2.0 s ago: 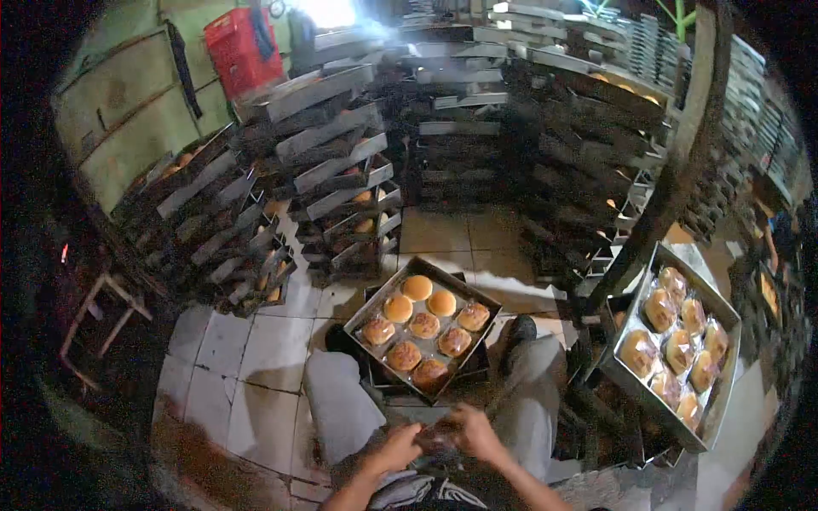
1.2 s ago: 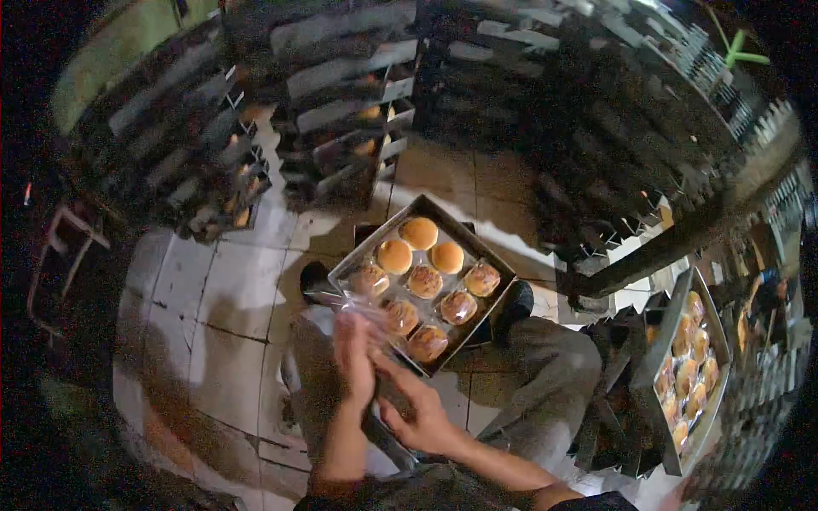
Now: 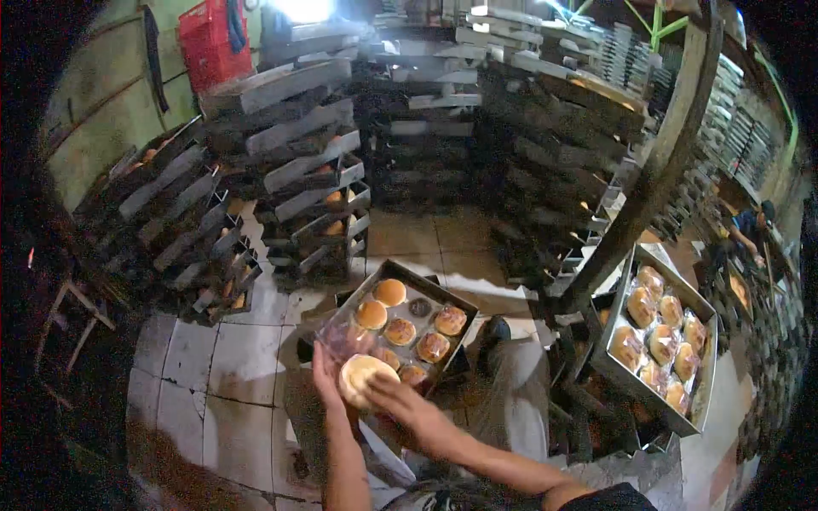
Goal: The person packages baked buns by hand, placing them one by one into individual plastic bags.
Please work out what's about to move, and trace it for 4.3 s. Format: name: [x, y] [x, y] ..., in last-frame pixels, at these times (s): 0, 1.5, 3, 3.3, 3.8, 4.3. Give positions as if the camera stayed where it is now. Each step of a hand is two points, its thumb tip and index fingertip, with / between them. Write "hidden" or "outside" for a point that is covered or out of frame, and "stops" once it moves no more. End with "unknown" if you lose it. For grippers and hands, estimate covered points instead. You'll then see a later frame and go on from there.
round golden bun: [367, 381] [347, 428] [364, 434] [340, 414] [332, 432] [406, 337]
clear plastic bag: [345, 347] [350, 424] [365, 425] [345, 411] [334, 433] [407, 337]
left hand: [314, 341]/[337, 327] [325, 426]/[321, 414] [297, 407]/[295, 411] [296, 414]/[292, 421] [307, 447]/[303, 453] [377, 388]/[362, 366]
right hand: [387, 419]/[368, 390] [361, 446]/[363, 433] [355, 385]/[362, 388] [364, 401]/[370, 407] [358, 421]/[359, 437] [411, 325]/[410, 328]

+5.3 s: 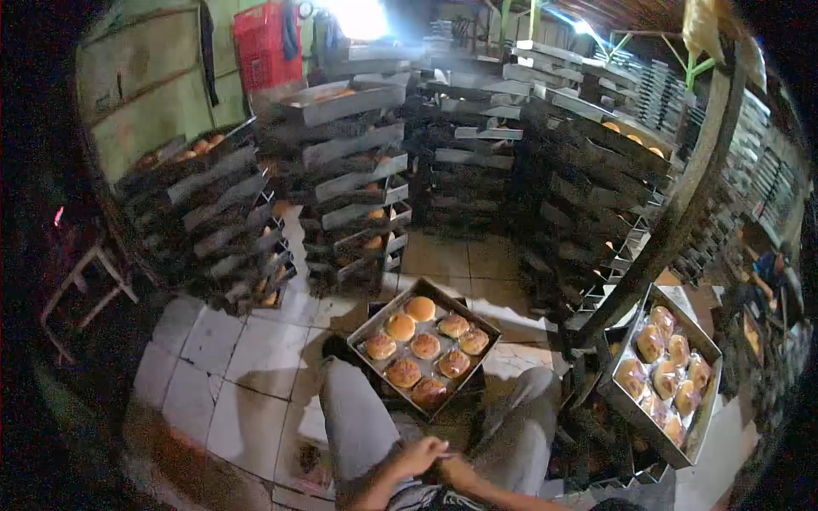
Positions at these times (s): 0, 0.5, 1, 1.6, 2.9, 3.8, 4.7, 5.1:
round golden bun: [400, 327] [400, 327] [400, 327] [399, 323] [401, 353] [367, 419] [378, 429] [366, 438]
clear plastic bag: hidden [449, 443] [447, 372] [331, 346] [405, 357] [367, 418] [378, 420] [366, 438]
left hand: [445, 445]/[439, 447] [438, 431]/[446, 417] [448, 425]/[457, 395] [323, 341]/[327, 337] [395, 357]/[400, 350] [341, 412]/[341, 410] [334, 399]/[324, 402] [357, 453]/[349, 451]
right hand: [435, 473]/[433, 466] [477, 433]/[477, 416] [441, 434]/[441, 387] [389, 339]/[393, 322] [404, 393]/[402, 378] [390, 413]/[389, 405] [388, 387]/[392, 387] [387, 433]/[380, 442]

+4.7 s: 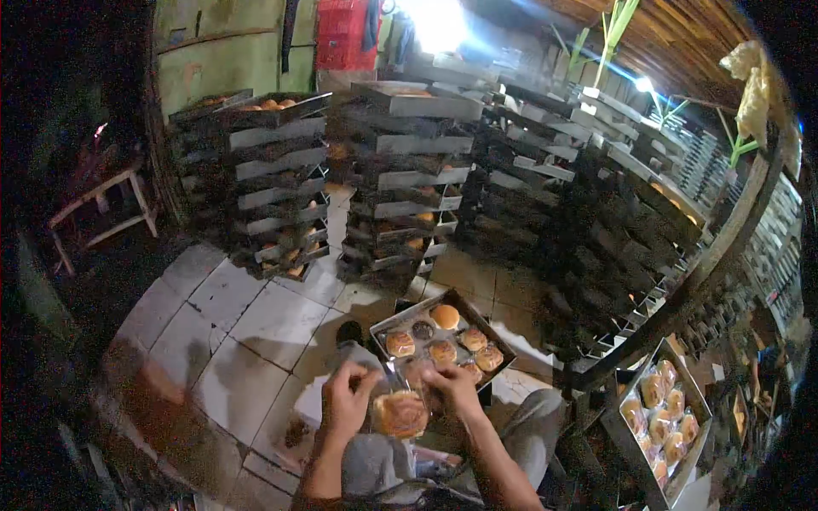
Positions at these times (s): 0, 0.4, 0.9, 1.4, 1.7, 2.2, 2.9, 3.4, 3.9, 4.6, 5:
round golden bun: [400, 414] [375, 423] [428, 329] stops
round golden bun: [445, 316] [445, 316] [445, 316] [445, 316] [445, 316] [445, 316] [445, 316] [448, 317] [463, 379] [447, 357] [429, 357]
clear plastic bag: [400, 406] [373, 424] [428, 329] stops
clear plastic bag: hidden hidden hidden hidden hidden [448, 446] [438, 348] [364, 326] [401, 340] [448, 360] [429, 358]
left hand: [374, 373]/[361, 374] [371, 434]/[361, 432] [417, 359]/[410, 349] [436, 381]/[435, 377] [435, 451]/[428, 450] [435, 429]/[437, 421] [441, 352]/[439, 349] [361, 332]/[357, 325] [394, 336]/[409, 336] [415, 366]/[421, 361] [410, 350]/[428, 349]
right hand: [424, 373]/[426, 375] [398, 423]/[388, 431] [441, 338]/[444, 340] [429, 480]/[428, 467] [425, 469]/[427, 457] [468, 441]/[467, 426] [421, 405]/[440, 366] [443, 319]/[451, 309] [475, 383]/[467, 369] [440, 393]/[436, 371] [439, 445]/[430, 447]

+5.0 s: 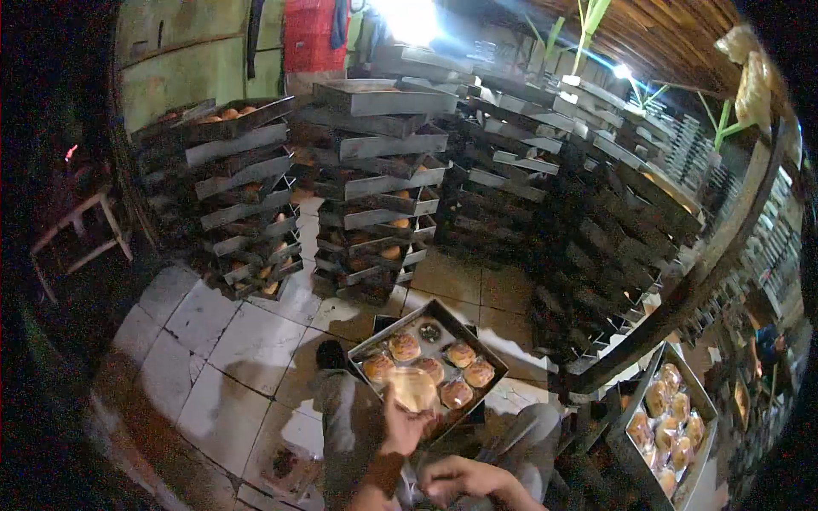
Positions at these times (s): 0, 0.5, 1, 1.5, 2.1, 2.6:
round golden bun: [412, 390] [385, 455] [393, 462] [358, 449] [364, 469] [439, 336]
clear plastic bag: [412, 391] [382, 453] [393, 456] [360, 446] [362, 469] [439, 337]
left hand: [389, 386]/[410, 380] [364, 455]/[355, 445] [354, 442]/[353, 442] [333, 452]/[327, 453] [359, 487]/[342, 478] [421, 393]/[413, 374]
right hand: [429, 493]/[419, 493] [411, 446]/[413, 439] [428, 432]/[428, 427] [401, 442]/[400, 442] [383, 463]/[377, 471] [451, 354]/[452, 362]

